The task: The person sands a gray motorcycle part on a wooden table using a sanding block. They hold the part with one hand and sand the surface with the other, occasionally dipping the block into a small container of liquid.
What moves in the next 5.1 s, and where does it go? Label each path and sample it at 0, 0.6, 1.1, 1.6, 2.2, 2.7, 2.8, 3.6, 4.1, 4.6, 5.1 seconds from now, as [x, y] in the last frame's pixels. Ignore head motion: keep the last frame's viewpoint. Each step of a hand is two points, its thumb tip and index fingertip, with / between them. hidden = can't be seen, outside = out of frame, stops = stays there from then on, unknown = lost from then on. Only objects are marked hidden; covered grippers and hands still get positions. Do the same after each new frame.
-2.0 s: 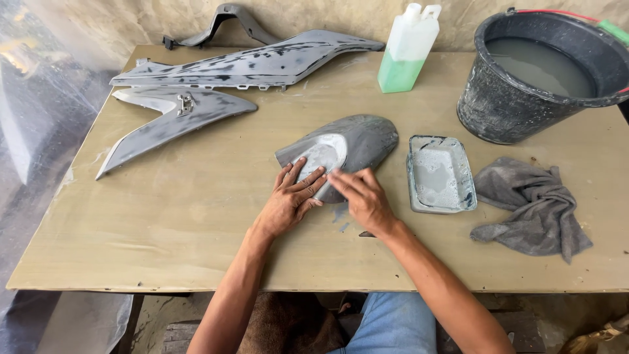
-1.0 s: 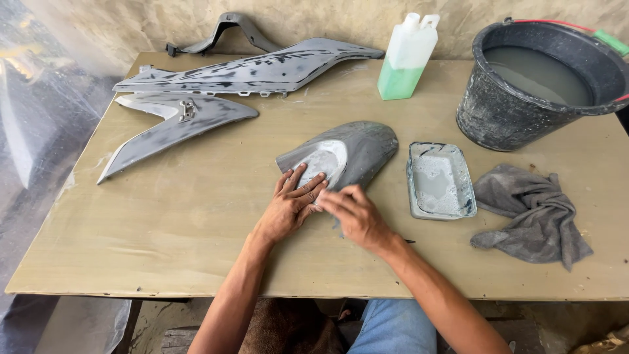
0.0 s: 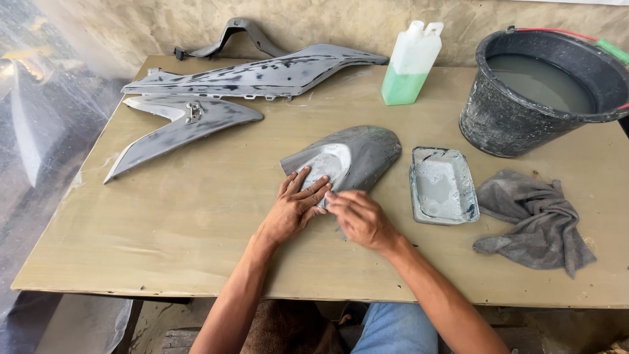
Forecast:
right hand: [337, 206]/[328, 206] [331, 210]/[317, 207] [351, 186]/[332, 181] [338, 202]/[322, 201] [338, 206]/[319, 204] [347, 194]/[331, 189] [334, 212]/[318, 207] [356, 187]/[340, 178] [339, 203]/[327, 200] [339, 204]/[326, 200] [349, 189]/[336, 182]

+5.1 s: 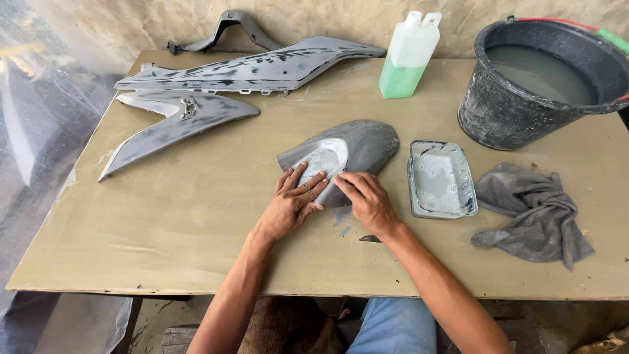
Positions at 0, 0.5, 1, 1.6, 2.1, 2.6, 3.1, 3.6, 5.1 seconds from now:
right hand: [347, 185]/[334, 178] [333, 204]/[319, 201] [346, 188]/[332, 182] [351, 183]/[335, 177] [330, 206]/[314, 204] [349, 184]/[330, 178] [337, 203]/[318, 202] [348, 189]/[331, 184] [335, 202]/[317, 197]

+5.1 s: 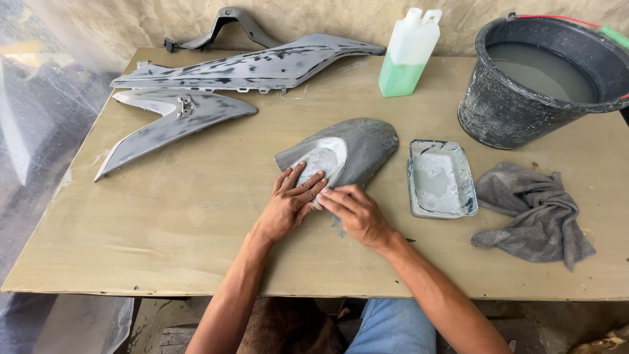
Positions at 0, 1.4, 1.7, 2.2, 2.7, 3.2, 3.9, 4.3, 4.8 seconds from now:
right hand: [335, 202]/[317, 197] [343, 195]/[325, 192] [340, 199]/[323, 196] [338, 202]/[320, 200] [348, 188]/[330, 181] [331, 206]/[315, 203] [339, 198]/[323, 195] [349, 184]/[332, 179] [337, 200]/[323, 200]

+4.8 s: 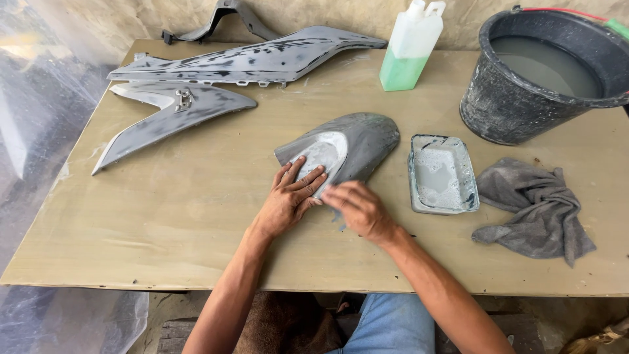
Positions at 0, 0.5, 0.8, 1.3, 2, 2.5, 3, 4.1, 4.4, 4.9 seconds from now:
gray motorcycle fender with white patch: [343, 150] [341, 152] [341, 152] [342, 150] [346, 143] [344, 142] [338, 140] stops
small piece of gray sandpaper: hidden hidden hidden [338, 181] [337, 186] [348, 190] [344, 196] [347, 192] [348, 193] [342, 200]
left hand: [323, 204]/[327, 175] [321, 206]/[325, 177] [319, 203]/[325, 176] [322, 208]/[326, 178] [315, 169]/[320, 150] [337, 168]/[323, 132] [331, 169]/[311, 134] [331, 171]/[317, 138] stops
right hand: [338, 196]/[323, 196] [335, 201]/[324, 199] [333, 201]/[320, 199] [343, 192]/[330, 188] [342, 195]/[329, 194] [355, 200]/[341, 195] [352, 207]/[338, 204] [355, 208]/[344, 199] [354, 204]/[344, 197] [350, 210]/[338, 206]

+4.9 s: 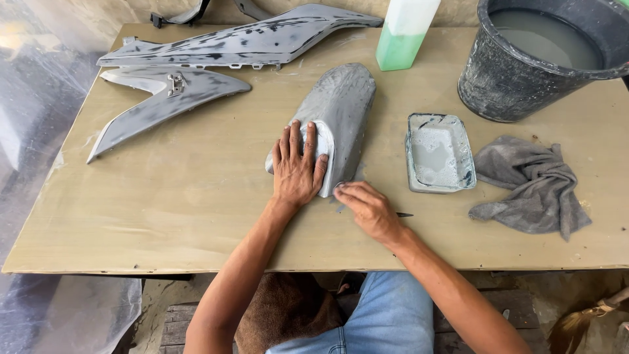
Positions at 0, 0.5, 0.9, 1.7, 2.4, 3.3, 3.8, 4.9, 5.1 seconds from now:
small piece of gray sandpaper: [339, 187] [336, 191] [338, 188] [346, 177] [344, 185] [345, 178] [342, 194] [342, 173] [337, 189]
right hand: [347, 197]/[335, 193] [339, 200]/[331, 199] [344, 197]/[332, 194] [321, 215]/[334, 178] [311, 222]/[332, 182] [312, 223]/[333, 178] [316, 232]/[329, 190] [313, 216]/[334, 178] [308, 231]/[331, 192]

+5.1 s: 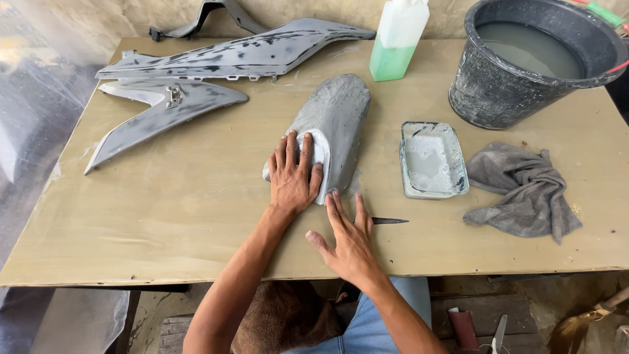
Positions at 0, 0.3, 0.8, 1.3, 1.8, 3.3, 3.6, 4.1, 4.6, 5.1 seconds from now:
small piece of gray sandpaper: [334, 193] [336, 191] [335, 194] [335, 190] [337, 179] [335, 198] [336, 177] [335, 190] [335, 196] [335, 196]
right hand: [306, 234]/[328, 196] [307, 233]/[328, 195] [311, 233]/[329, 198] [312, 223]/[329, 191] [311, 211]/[329, 180] [307, 241]/[328, 202] [306, 217]/[329, 180] [306, 230]/[327, 191] [307, 240]/[330, 201] [306, 234]/[328, 200]

